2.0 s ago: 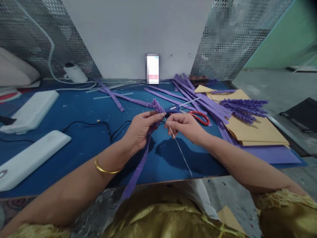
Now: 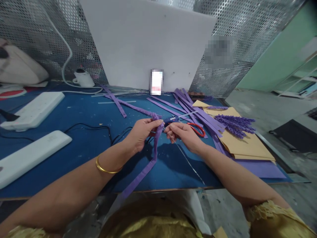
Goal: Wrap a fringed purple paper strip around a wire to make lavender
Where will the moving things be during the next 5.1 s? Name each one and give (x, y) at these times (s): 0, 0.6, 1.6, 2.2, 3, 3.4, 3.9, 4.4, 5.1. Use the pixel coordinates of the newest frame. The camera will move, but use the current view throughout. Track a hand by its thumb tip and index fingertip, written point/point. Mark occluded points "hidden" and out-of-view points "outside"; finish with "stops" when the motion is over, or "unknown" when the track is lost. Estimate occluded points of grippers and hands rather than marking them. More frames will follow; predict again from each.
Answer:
fringed purple paper strip on wire stem: (158, 128) (165, 135) (165, 132) (164, 131) (160, 127) (161, 128) (162, 127) (161, 127) (159, 124)
blue hot glue gun: (171, 121) (171, 121) (171, 121) (171, 121) (171, 121) (171, 121) (171, 121) (174, 122) (176, 114)
left hand: (166, 121)/(163, 126) (172, 129)/(169, 134) (153, 113)/(148, 110) (166, 123)/(165, 123) (168, 123)/(165, 127) (169, 123)/(166, 127) (171, 125)/(166, 127) (170, 125)/(164, 126) (167, 120)/(163, 123)
right hand: (169, 125)/(167, 132) (167, 128)/(172, 137) (165, 131)/(173, 138) (172, 138)/(173, 140) (172, 138)/(173, 139) (169, 134)/(171, 136) (169, 135)/(169, 136) (174, 122)/(177, 127) (178, 117)/(181, 123)

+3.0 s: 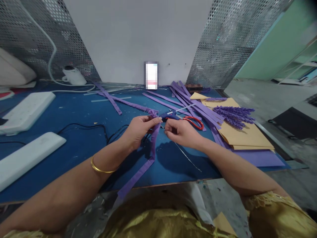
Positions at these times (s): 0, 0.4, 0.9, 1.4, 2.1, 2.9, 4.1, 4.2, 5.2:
fringed purple paper strip on wire stem: (156, 123) (157, 123) (158, 123) (157, 123) (154, 120) (146, 116) stops
blue hot glue gun: (170, 117) (170, 117) (170, 117) (171, 116) (173, 108) (171, 117) (168, 120) (168, 120) (167, 125)
left hand: (164, 118)/(161, 123) (165, 118)/(162, 122) (166, 119)/(162, 123) (166, 120)/(160, 122) (162, 114)/(158, 118) (151, 106)/(147, 109) stops
right hand: (169, 133)/(170, 134) (165, 130)/(168, 132) (165, 130)/(166, 131) (171, 117)/(174, 122) (175, 112)/(178, 117) (167, 128)/(172, 125) (165, 128)/(176, 127) (166, 128)/(176, 127) (165, 132)/(175, 130)

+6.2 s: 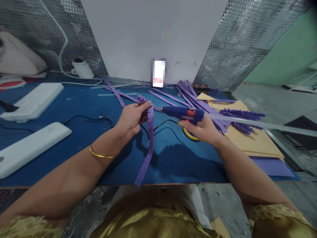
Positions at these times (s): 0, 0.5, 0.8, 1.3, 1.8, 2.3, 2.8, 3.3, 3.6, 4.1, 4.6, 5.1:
fringed purple paper strip on wire stem: (150, 111) (155, 115) (159, 119) (166, 123) (172, 127) (178, 128) (176, 132) (173, 130) (174, 128) (175, 128) (173, 126) (176, 124)
blue hot glue gun: (185, 114) (182, 110) (174, 116) (168, 118) stops
left hand: (155, 102)/(150, 104) (162, 107)/(158, 111) (168, 114)/(164, 117) (174, 122)/(170, 125) (180, 131)/(175, 134) (179, 135)/(178, 138) (177, 137)/(178, 141) (176, 136)/(175, 140) (177, 134)/(175, 138) (179, 134)/(175, 136) (180, 131)/(173, 136) (179, 128)/(173, 132)
right hand: (177, 121)/(181, 122) (179, 109)/(179, 114) (174, 117)/(173, 119) (174, 116)/(171, 115) (174, 125)/(172, 123) (177, 125)/(173, 125) (172, 132)/(178, 131) (168, 129)/(176, 128) (172, 125)/(171, 123) (173, 124)/(175, 125) (173, 122)/(174, 122) (176, 123)/(176, 120)

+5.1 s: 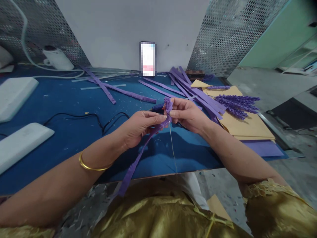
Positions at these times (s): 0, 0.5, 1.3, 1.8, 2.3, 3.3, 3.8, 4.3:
fringed purple paper strip on wire stem: (168, 115) (170, 118) (168, 117) (167, 117) (162, 114) (169, 117) stops
left hand: (171, 119)/(166, 124) (170, 125)/(166, 129) (171, 125)/(168, 127) (170, 125)/(169, 127) (168, 122)/(168, 122) (168, 123)/(166, 128) (170, 125)/(168, 127) (170, 126)/(169, 127)
right hand: (168, 114)/(168, 111) (169, 120)/(172, 116) (161, 119)/(172, 116) (159, 119)/(172, 116) (165, 118)/(163, 111) (166, 119)/(169, 117) (162, 121)/(171, 117) (161, 119)/(173, 117)

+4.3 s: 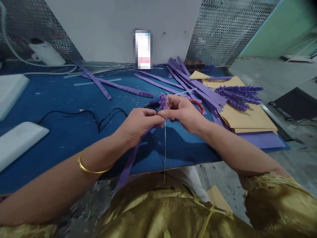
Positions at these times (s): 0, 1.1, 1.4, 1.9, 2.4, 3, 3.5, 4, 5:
fringed purple paper strip on wire stem: (163, 110) (145, 100) (146, 99) (147, 99) (146, 101) (147, 101) (147, 101) (148, 101) (141, 101)
blue hot glue gun: (154, 102) (154, 102) (154, 102) (154, 102) (154, 102) (154, 102) (154, 102) (154, 102) (172, 77)
left hand: (167, 120)/(166, 122) (155, 100)/(157, 99) (154, 96)/(154, 99) (152, 93)/(153, 96) (158, 99)/(153, 100) (145, 83)/(147, 89) (156, 94)/(153, 101) (154, 93)/(155, 100) (147, 91)/(147, 96)
right hand: (156, 113)/(169, 111) (156, 115)/(160, 119) (159, 112)/(161, 116) (160, 110)/(162, 114) (159, 111)/(162, 116) (160, 109)/(163, 114) (160, 110)/(162, 114) (161, 109)/(162, 114) (172, 92)/(177, 89)

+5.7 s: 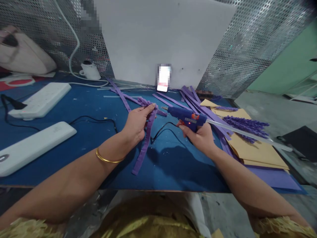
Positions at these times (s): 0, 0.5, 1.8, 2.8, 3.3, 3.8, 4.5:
blue hot glue gun: (188, 117) (184, 120) (183, 122) (180, 123) (180, 125) (180, 124) (193, 111)
right hand: (180, 124)/(180, 125) (177, 128)/(180, 126) (177, 129)/(181, 127) (176, 131)/(181, 130) (175, 132)/(180, 132) (175, 132)/(179, 129) (190, 109)/(189, 114)

